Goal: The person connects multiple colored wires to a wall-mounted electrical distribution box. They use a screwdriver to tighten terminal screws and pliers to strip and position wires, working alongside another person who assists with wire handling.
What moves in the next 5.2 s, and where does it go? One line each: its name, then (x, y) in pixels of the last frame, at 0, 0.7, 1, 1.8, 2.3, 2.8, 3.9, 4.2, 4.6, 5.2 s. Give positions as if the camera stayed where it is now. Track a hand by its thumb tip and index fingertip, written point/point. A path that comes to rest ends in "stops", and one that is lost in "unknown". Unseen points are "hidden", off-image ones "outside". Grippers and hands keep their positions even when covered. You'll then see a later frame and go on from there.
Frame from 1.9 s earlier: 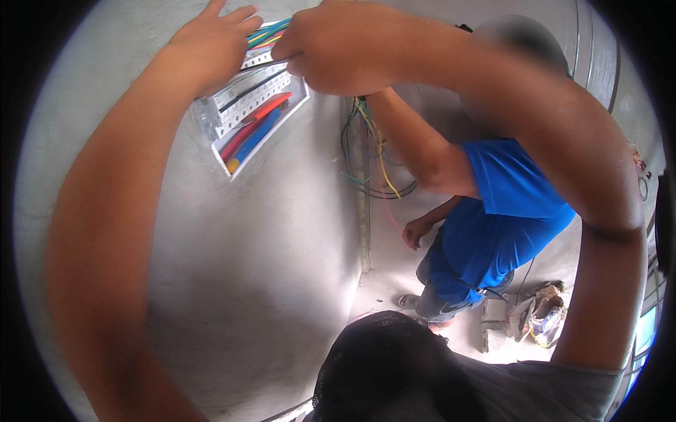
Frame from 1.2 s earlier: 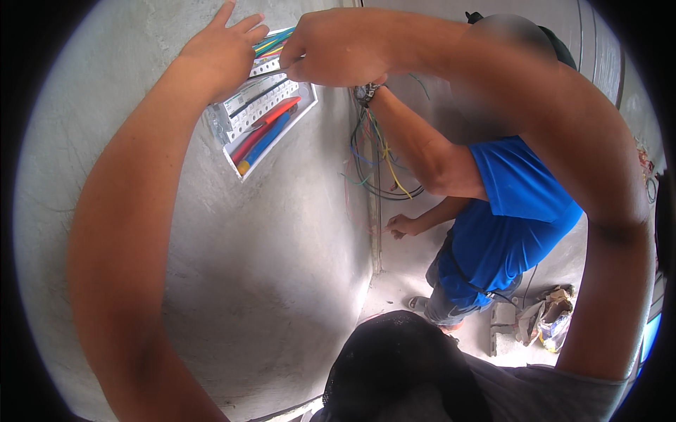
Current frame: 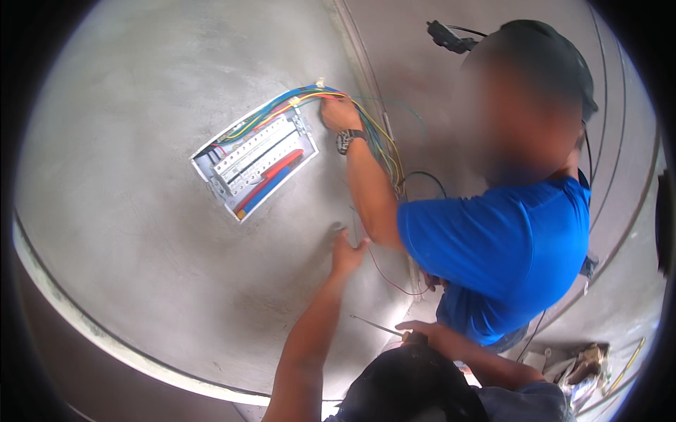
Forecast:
yellow and black screwdriver: (402, 334) (414, 332) (402, 336) (397, 350) (293, 251) (286, 181) (286, 152) (285, 148) (273, 145) (275, 133)
long red wire: (372, 256) (354, 230) (339, 257) (335, 293) (290, 295) (329, 282) (321, 205) (318, 199) (310, 194) (315, 193)
left hand: (367, 238)/(347, 226) (361, 237)/(359, 234) (340, 288)/(347, 287) (300, 398)/(308, 398) outside (332, 386)/(327, 375) (192, 197)/(184, 174) (201, 164)/(196, 124) unknown
right hand: (407, 344)/(398, 328) (424, 341)/(414, 333) (421, 344)/(413, 338) (383, 360)/(383, 356) (265, 250)/(266, 231) (265, 180)/(269, 176) (270, 151)/(271, 153) (266, 149)/(271, 152) (254, 146)/(258, 145) (257, 136)/(262, 136)

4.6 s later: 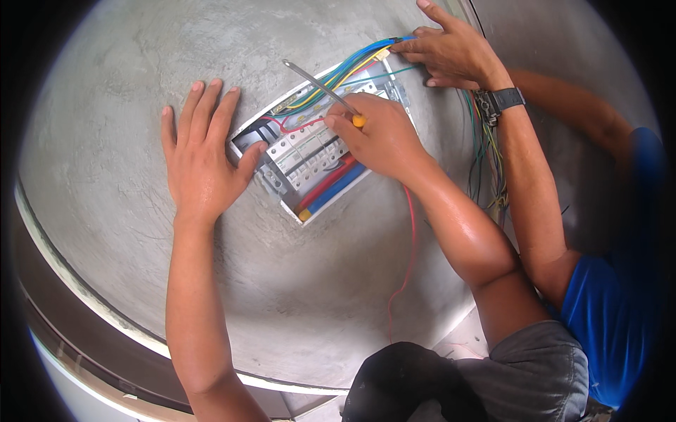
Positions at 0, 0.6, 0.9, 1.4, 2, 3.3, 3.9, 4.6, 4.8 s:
yellow and black screwdriver: (357, 120) (361, 101) (372, 126) (401, 157) (408, 179) (423, 212) (413, 185) (350, 126) (358, 111)
long red wire: (413, 232) (411, 225) (422, 236) (425, 245) (420, 248) (420, 258) (426, 249) (415, 243) (422, 236)
right hand: (329, 121)/(335, 118) (333, 104)/(341, 105) (344, 127)/(350, 126) (373, 150)/(376, 149) (380, 173)/(380, 172) (398, 203)/(393, 208) (381, 181)/(379, 167) (321, 131)/(329, 128) (327, 121)/(340, 122)

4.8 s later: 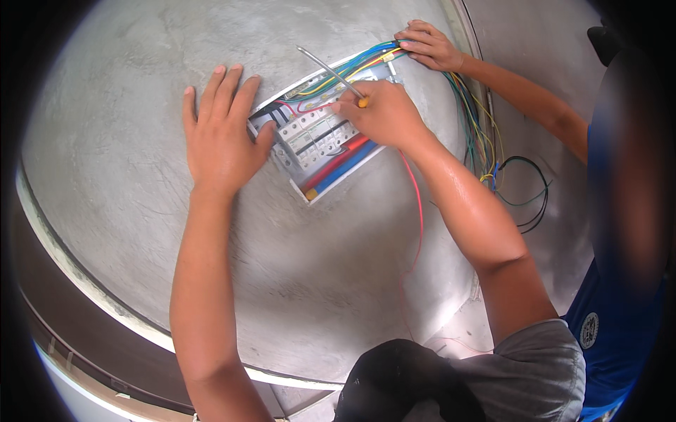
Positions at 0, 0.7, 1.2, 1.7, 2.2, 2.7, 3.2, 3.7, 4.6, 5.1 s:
yellow and black screwdriver: (362, 101) (362, 95) (336, 94) (326, 90) (330, 92) (321, 88) (305, 91) (308, 94) (369, 131) (356, 101)
long red wire: (420, 216) (427, 206) (421, 206) (399, 207) (396, 216) (378, 216) (384, 220) (383, 223) (402, 221) (413, 207)
left hand: (262, 124)/(256, 79) (297, 113)/(281, 72) (286, 106)/(282, 77) (285, 107)/(283, 76) (288, 110)/(286, 78) (279, 104)/(283, 76) (269, 118)/(260, 63) (278, 106)/(268, 48) (288, 106)/(276, 51) (289, 109)/(282, 55)
right hand: (334, 109)/(345, 111) (338, 103)/(352, 107) (311, 102)/(332, 102) (313, 100)/(334, 104) (323, 106)/(340, 105) (324, 108)/(334, 107) (301, 105)/(318, 104) (297, 107)/(315, 106) (346, 125)/(347, 121) (335, 110)/(336, 110)

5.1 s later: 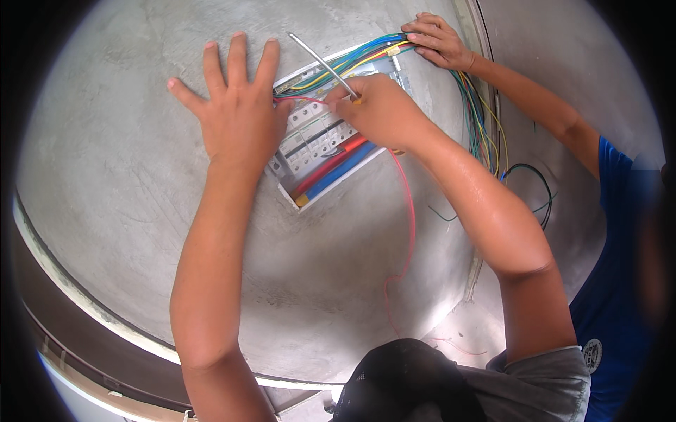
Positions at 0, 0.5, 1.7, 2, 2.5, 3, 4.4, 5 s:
yellow and black screwdriver: (355, 98) (348, 84) (348, 68) (398, 108) (401, 114) (395, 96) (405, 118) (396, 112)
long red wire: (412, 216) (436, 187) (400, 208) (393, 211) stops
left hand: (281, 104)/(274, 44) (282, 98)/(279, 50) (255, 100)/(271, 38) (231, 105)/(258, 48) (239, 100)/(268, 52) (253, 99)/(268, 53) (253, 106)/(263, 55) (251, 104)/(266, 56)
right hand: (331, 107)/(333, 107) (334, 95)/(340, 97) (324, 78)/(339, 91) (399, 116)/(410, 123) (357, 107)/(366, 117) (347, 101)/(364, 112) (340, 106)/(362, 116) (349, 107)/(361, 116)

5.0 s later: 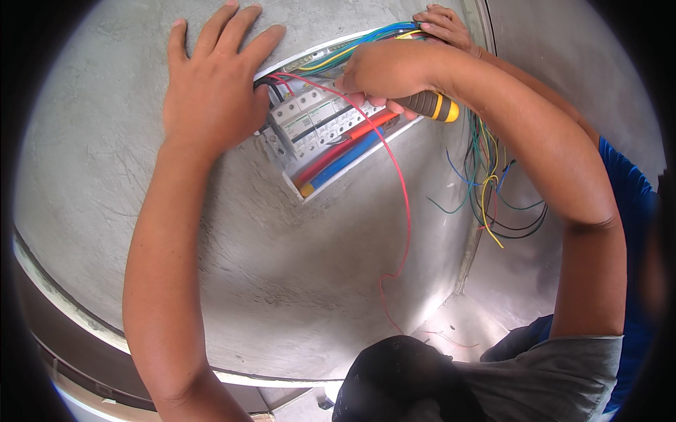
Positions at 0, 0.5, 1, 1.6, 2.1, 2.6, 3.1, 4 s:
yellow and black screwdriver: (407, 100) (400, 98) (401, 101) (383, 161) (315, 152) (325, 129) (354, 152) (385, 193)
long red wire: (407, 203) (407, 203) (407, 203) (407, 203) (413, 184) (412, 244) (416, 241) (387, 255)
left hand: (253, 85)/(274, 33) (258, 84)/(274, 32) (251, 81)/(279, 27) (258, 55)/(283, 47) (286, 62)/(296, 57) (278, 73)/(285, 66) (293, 75)/(288, 73) (326, 80)/(308, 73)
right hand: (358, 92)/(369, 103) (335, 88)/(362, 104) (350, 92)/(366, 104) (393, 171)/(384, 171) (309, 158)/(305, 133) (303, 134)/(300, 110) (346, 169)/(338, 138) (373, 203)/(364, 163)

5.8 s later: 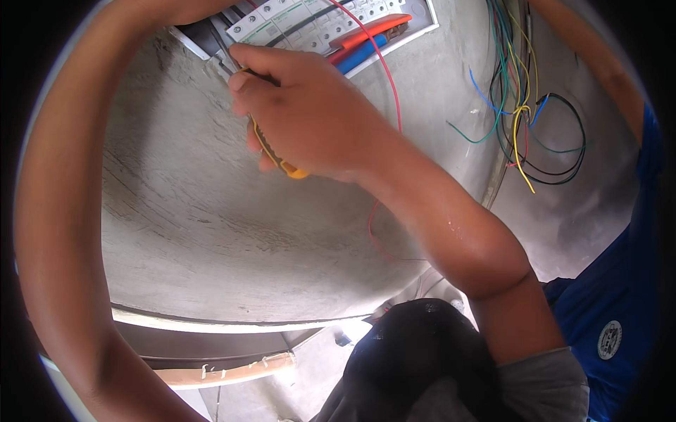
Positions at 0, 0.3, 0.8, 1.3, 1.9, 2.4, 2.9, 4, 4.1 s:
yellow and black screwdriver: (247, 76) (244, 76) (250, 72) (252, 72) (245, 76) (406, 98) (414, 46) outside outside
long red wire: (399, 121) (401, 130) (396, 123) (391, 187) (387, 197) (399, 163) (407, 154) (416, 119) (417, 119)
left hand: outside outside outside outside outside outside outside (187, 39)/(217, 9) (188, 38)/(217, 6)
right hand: (237, 93)/(236, 72) (232, 95)/(233, 73) (241, 92)/(240, 68) (242, 92)/(236, 73) (240, 97)/(234, 79) (402, 110)/(370, 62) (393, 57)/(375, 28) outside outside

